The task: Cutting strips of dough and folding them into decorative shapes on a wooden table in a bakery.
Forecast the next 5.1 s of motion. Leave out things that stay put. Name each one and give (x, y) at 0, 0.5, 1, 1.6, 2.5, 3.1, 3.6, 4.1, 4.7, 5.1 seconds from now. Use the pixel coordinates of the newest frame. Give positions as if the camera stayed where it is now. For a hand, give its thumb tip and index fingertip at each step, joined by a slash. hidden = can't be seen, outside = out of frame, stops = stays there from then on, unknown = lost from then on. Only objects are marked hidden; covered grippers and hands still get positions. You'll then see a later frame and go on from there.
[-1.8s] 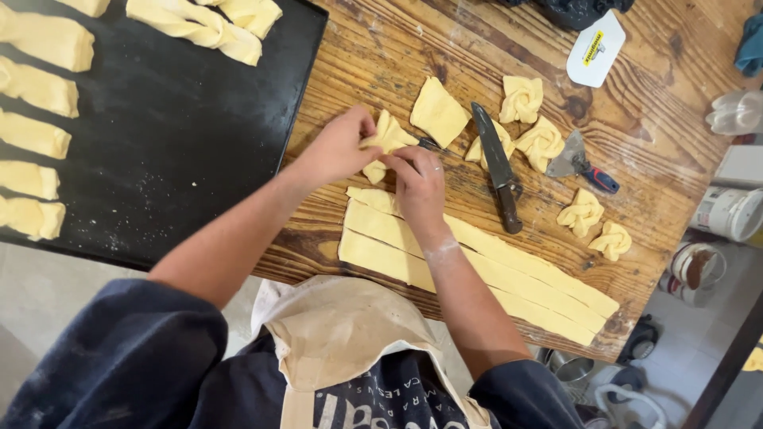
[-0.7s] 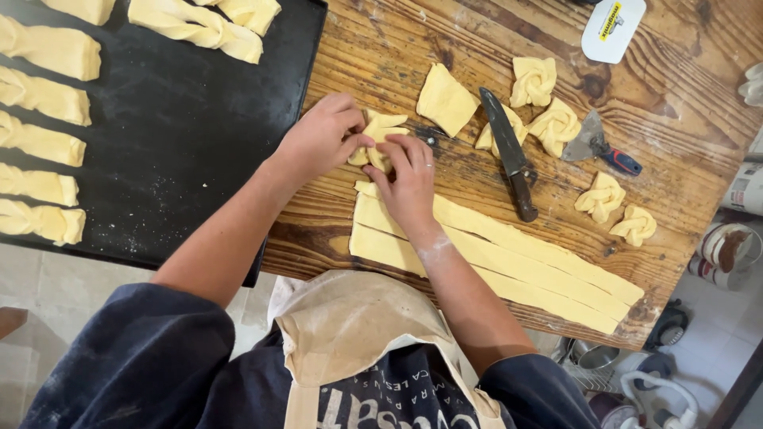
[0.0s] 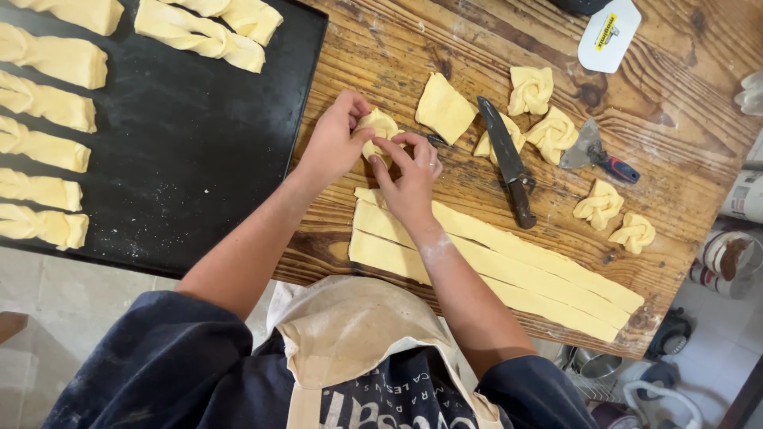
left hand: (371, 133)/(367, 110) (357, 149)/(367, 131) (371, 143)/(367, 122) (353, 147)/(359, 141) (373, 147)/(374, 123) (367, 141)/(367, 132) (372, 139)/(370, 130) (371, 144)/(370, 135) (377, 136)/(378, 117) (372, 147)/(383, 124)
right hand: (370, 160)/(375, 142) (380, 152)/(378, 143) (376, 158)/(379, 152) (369, 153)/(375, 144) (393, 151)/(386, 143) (374, 150)/(382, 145) (376, 151)/(372, 137) (382, 140)/(385, 124) (383, 136)/(385, 130) (399, 146)/(394, 127)

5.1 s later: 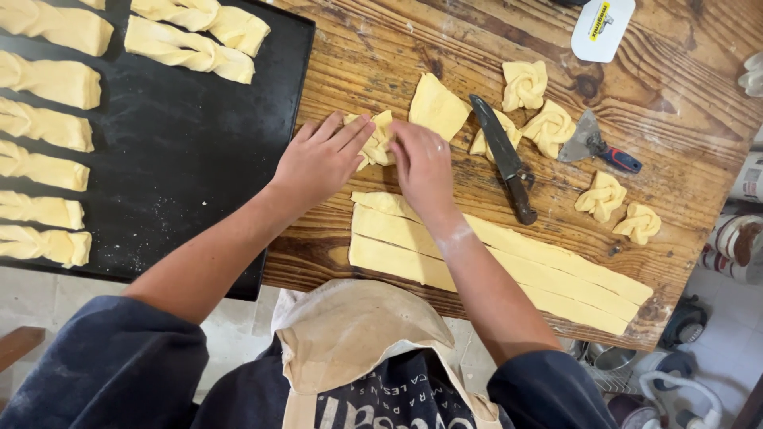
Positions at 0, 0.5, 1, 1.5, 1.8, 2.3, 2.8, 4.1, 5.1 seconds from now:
square piece of pastry dough: (438, 107) (438, 107) (442, 116) (445, 112) (449, 114) (453, 124) (450, 124) (433, 118) (433, 101)
black-handled kitchen knife: (503, 158) (503, 158) (504, 155) (501, 197) (471, 190) (490, 186) (476, 198) (476, 206) (465, 177)
left hand: (361, 151)/(371, 127) (359, 167)/(367, 151) (431, 115)/(435, 84) (438, 119)/(433, 75) (431, 120)/(435, 78) (449, 151)/(467, 114) (447, 129)/(446, 109) (426, 108)/(433, 95) (424, 97)/(428, 72)
right hand: (390, 148)/(383, 129) (417, 168)/(396, 144) (489, 180)/(523, 156) (478, 210)/(501, 176) (448, 201)/(477, 157) (470, 199)/(489, 150) (458, 211)/(469, 163) (470, 219)/(466, 173) (458, 189)/(460, 141)

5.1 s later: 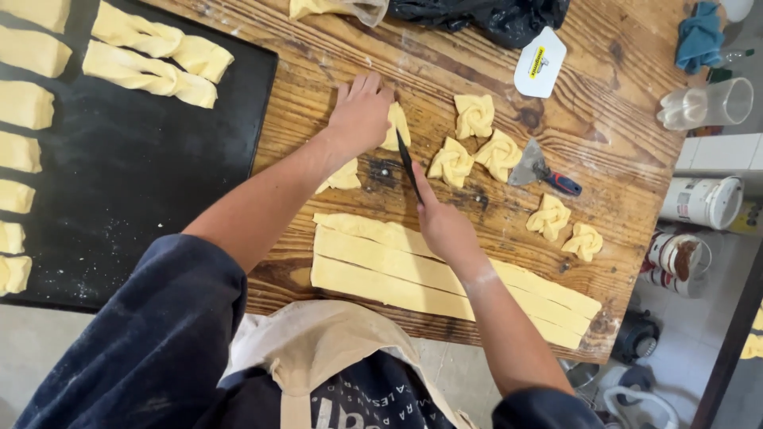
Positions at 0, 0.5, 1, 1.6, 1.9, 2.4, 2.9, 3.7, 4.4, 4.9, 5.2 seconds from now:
square piece of pastry dough: (393, 126) (391, 120) (389, 123) (384, 129) (393, 141) (374, 124) (380, 116) (387, 130) stops
black-handled kitchen knife: (418, 194) (445, 213) (422, 171) (453, 211) (482, 203) stops
left hand: (385, 123)/(389, 100) (373, 121)/(392, 80) (379, 108)/(394, 89) (394, 133)/(390, 116) (404, 150)/(406, 125) (377, 109)/(371, 97) (373, 110)/(380, 106) (388, 128)/(393, 107) (387, 122)/(400, 109) (395, 127)/(388, 108) (377, 116)/(385, 114)
right hand: (419, 208)/(419, 163) (433, 226)/(443, 185) (428, 188)/(421, 148) (451, 239)/(464, 201) (404, 166)/(428, 125) (363, 147)/(391, 108) (392, 122)/(394, 122) (377, 145)/(385, 131) (390, 150)/(388, 133) (411, 140)/(408, 117) (392, 126)/(404, 117)

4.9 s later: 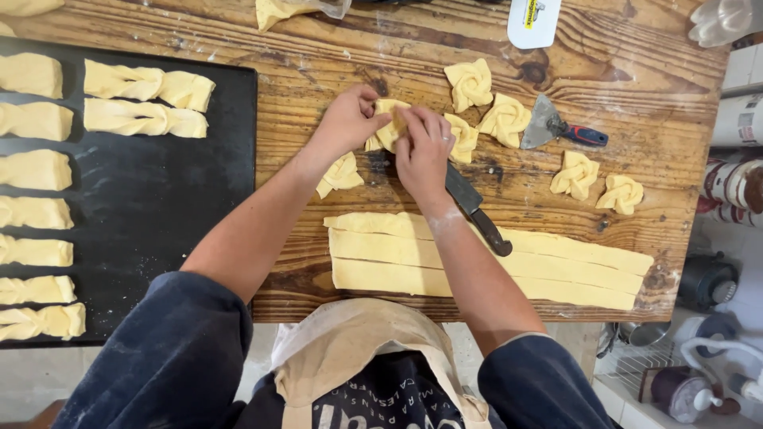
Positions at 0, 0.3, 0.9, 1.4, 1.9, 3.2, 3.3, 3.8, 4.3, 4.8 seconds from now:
left hand: (388, 120)/(378, 102) (366, 113)/(374, 109) (381, 138)/(385, 126) (378, 136)/(379, 114) (381, 123)/(392, 108) (368, 125)/(373, 135) (365, 125)/(369, 136) (367, 131)/(375, 134) (394, 133)/(394, 109) (382, 134)/(377, 120)
right hand: (406, 130)/(398, 108) (385, 119)/(396, 108) (385, 138)/(384, 133) (384, 135)/(390, 129) (374, 149)/(388, 130) (386, 117)/(396, 109) (388, 113)/(401, 107) (392, 129)/(392, 127) (398, 145)/(396, 132) (388, 141)/(394, 130)

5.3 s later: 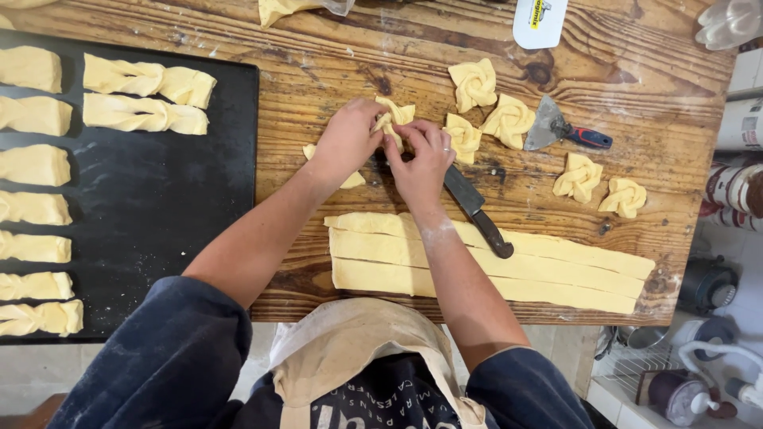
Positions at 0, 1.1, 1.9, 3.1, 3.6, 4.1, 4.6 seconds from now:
folded dough pinwheel: (348, 178) (348, 178) (348, 178) (348, 178) (348, 178) (348, 178) (329, 174)
black-handled kitchen knife: (472, 203) (472, 203) (472, 203) (475, 215) (490, 302) (430, 332) (471, 269)
left hand: (381, 133)/(384, 120) (377, 122)/(381, 123) (366, 146)/(378, 135) (382, 270)/(373, 230) (412, 275)/(404, 233) (365, 255)/(348, 220) (340, 173)/(302, 152)
right hand: (389, 136)/(393, 133) (387, 136)/(391, 137) (411, 153)/(397, 131) (467, 224)/(487, 192) (482, 314)/(491, 274) (424, 348)/(440, 313) (463, 297)/(481, 272)

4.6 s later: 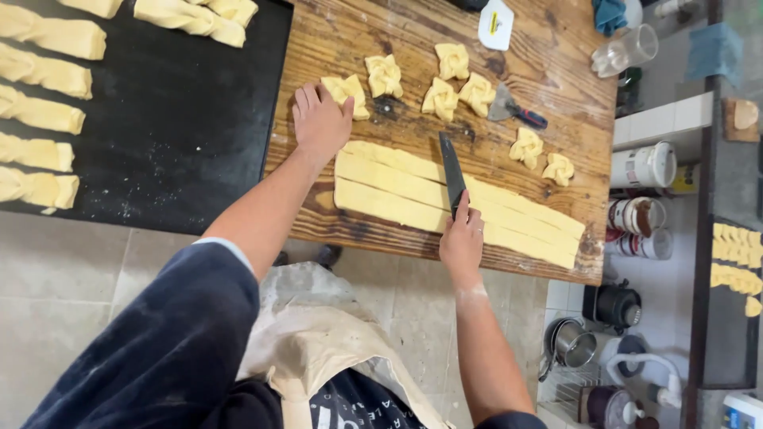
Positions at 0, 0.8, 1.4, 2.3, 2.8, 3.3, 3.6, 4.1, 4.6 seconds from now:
folded dough pinwheel: (346, 97) (199, 87) (173, 64) (164, 52) stops
square piece of pastry dough: (384, 75) (384, 82) (225, 75) (230, 66) stops
folded dough pinwheel: (440, 99) (440, 99) (440, 99) (406, 95) (200, 149) (118, 141) (137, 123) (179, 105) (157, 108)
folded dough pinwheel: (452, 61) (452, 61) (452, 61) (452, 61) (443, 49) (432, 36) (332, 122) (230, 122) (223, 123)
left hand: (352, 102)/(319, 85) (208, 87)/(177, 64) (179, 65)/(160, 42) (315, 105)/(320, 95) (204, 142)/(201, 133) (114, 140)/(90, 123) (128, 123)/(115, 107) (170, 97)/(155, 80) (59, 107)/(47, 80)
right hand: (449, 221)/(465, 194) (377, 77)/(397, 70) (223, 66)/(248, 48) (406, 98)/(434, 93) unknown

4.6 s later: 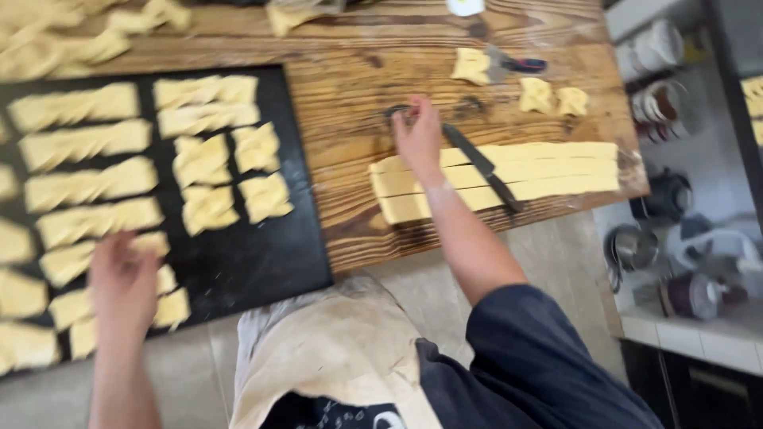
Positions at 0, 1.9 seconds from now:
folded dough pinwheel: (472, 66) (224, 253)
left hand: (150, 252)/(131, 236) (222, 260)/(197, 260)

